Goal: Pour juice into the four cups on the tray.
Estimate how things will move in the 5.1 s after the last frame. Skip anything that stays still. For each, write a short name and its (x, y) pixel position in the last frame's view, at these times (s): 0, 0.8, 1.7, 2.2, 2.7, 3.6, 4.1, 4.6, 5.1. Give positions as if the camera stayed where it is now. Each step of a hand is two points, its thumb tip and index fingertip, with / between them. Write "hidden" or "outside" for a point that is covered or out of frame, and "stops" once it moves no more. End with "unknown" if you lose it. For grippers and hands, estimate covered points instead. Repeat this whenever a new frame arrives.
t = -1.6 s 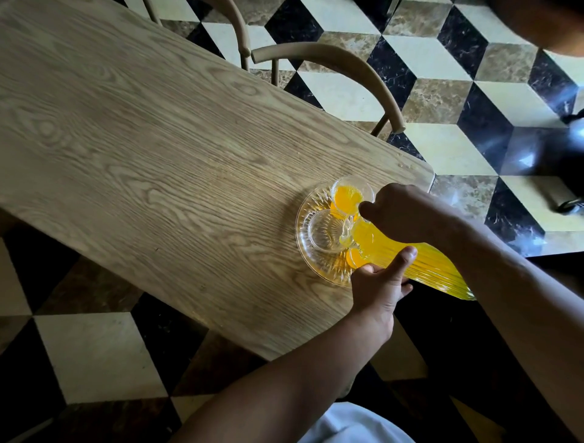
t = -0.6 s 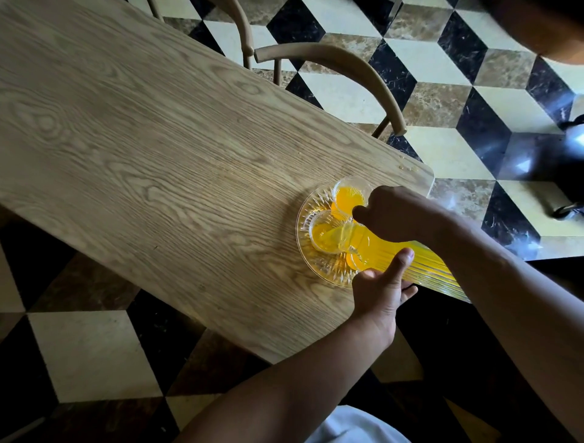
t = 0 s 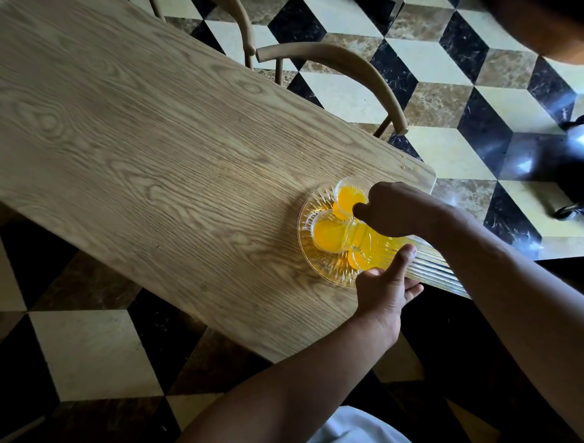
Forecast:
ribbed glass pitcher: (415, 256) (415, 249) (412, 244) (408, 268) (413, 300) (250, 235) (257, 144) (274, 137) (269, 138)
left hand: (414, 252)/(409, 269) (407, 243)/(405, 258) (399, 236)/(401, 254) (417, 254)/(384, 274) (440, 323)/(381, 290) (258, 270)/(237, 227) (244, 184)/(259, 143) (249, 171)/(269, 133) (248, 172)/(267, 133)
right hand: (353, 201)/(383, 218) (340, 200)/(369, 213) (329, 195)/(355, 208) (364, 184)/(391, 211) (428, 227)/(433, 275) (265, 228)/(251, 248) (244, 149)/(233, 160) (252, 153)/(248, 151) (244, 159)/(241, 154)

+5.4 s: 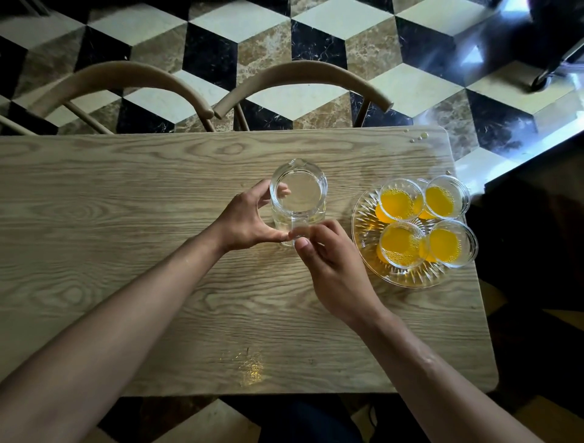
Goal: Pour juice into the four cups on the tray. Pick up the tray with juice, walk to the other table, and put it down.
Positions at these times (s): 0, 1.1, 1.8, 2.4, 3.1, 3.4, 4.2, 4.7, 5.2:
left hand: (288, 240)/(283, 192) (283, 258)/(257, 216) (425, 312)/(424, 280) (353, 258)/(348, 236) (346, 239)/(332, 227) (347, 235)/(334, 228) (342, 232)/(346, 231) (340, 233)/(345, 232) (339, 250)/(348, 249)
right hand: (298, 240)/(290, 236) (429, 259)/(421, 237) (569, 291)/(557, 267) (494, 245)/(490, 233) (465, 235)/(462, 225) (461, 226)/(459, 221) (452, 227)/(457, 231) (450, 225)/(452, 230) (457, 240)/(461, 244)

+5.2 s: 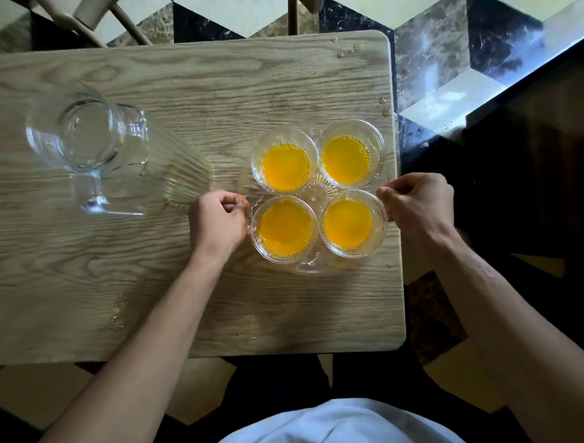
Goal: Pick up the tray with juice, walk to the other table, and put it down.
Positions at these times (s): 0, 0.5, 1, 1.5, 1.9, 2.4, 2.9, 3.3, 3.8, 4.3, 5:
left hand: (241, 204)/(248, 203) (236, 229)/(241, 233) (223, 273)/(230, 280) (211, 355)/(211, 374) (168, 437)/outside outside outside outside outside outside outside
right hand: (379, 188)/(383, 193) (381, 229)/(385, 235) (383, 260)/(386, 266) (356, 289)/(357, 296) (298, 326)/(294, 336) (172, 412)/(167, 427) outside outside outside outside outside

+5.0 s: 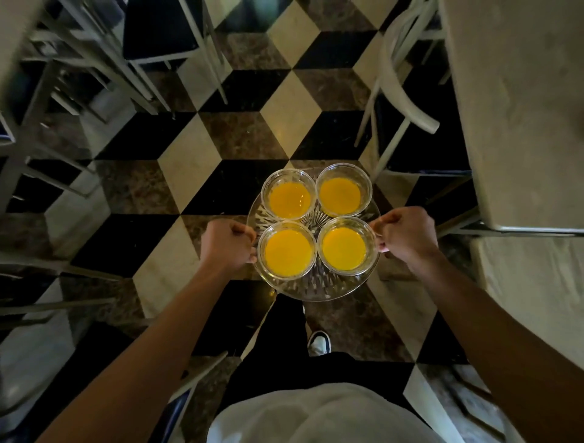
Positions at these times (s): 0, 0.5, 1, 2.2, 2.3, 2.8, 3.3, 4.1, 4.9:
left hand: (246, 241)/(253, 240) (237, 166)/(245, 163) (233, 111)/(242, 111) outside outside outside outside outside outside
right hand: (380, 227)/(373, 229) (359, 158)/(350, 156) (345, 107)/(338, 103) outside outside outside outside outside outside

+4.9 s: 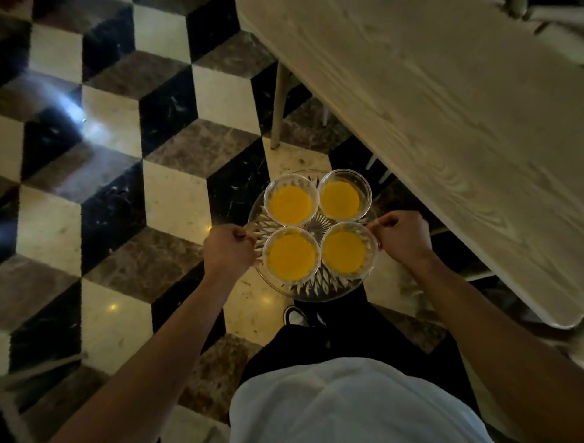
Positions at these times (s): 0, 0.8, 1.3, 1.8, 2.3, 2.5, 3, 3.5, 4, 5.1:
left hand: (249, 237)/(255, 239) (327, 114)/(331, 114) (376, 80)/(381, 81) (398, 62)/(404, 59) (408, 51)/(410, 50) (405, 50)/(414, 45) (401, 57)/(409, 58) (406, 55)/(412, 55) (403, 59)/(409, 60) (411, 52)/(411, 53)
right hand: (369, 223)/(369, 227) (436, 129)/(438, 133) (474, 125)/(476, 125) (473, 123)/(471, 124) (477, 107)/(474, 108) (476, 106)/(475, 104) (478, 106)/(477, 103) (475, 109)/(473, 111) (475, 112)/(472, 112) (477, 107)/(477, 115)

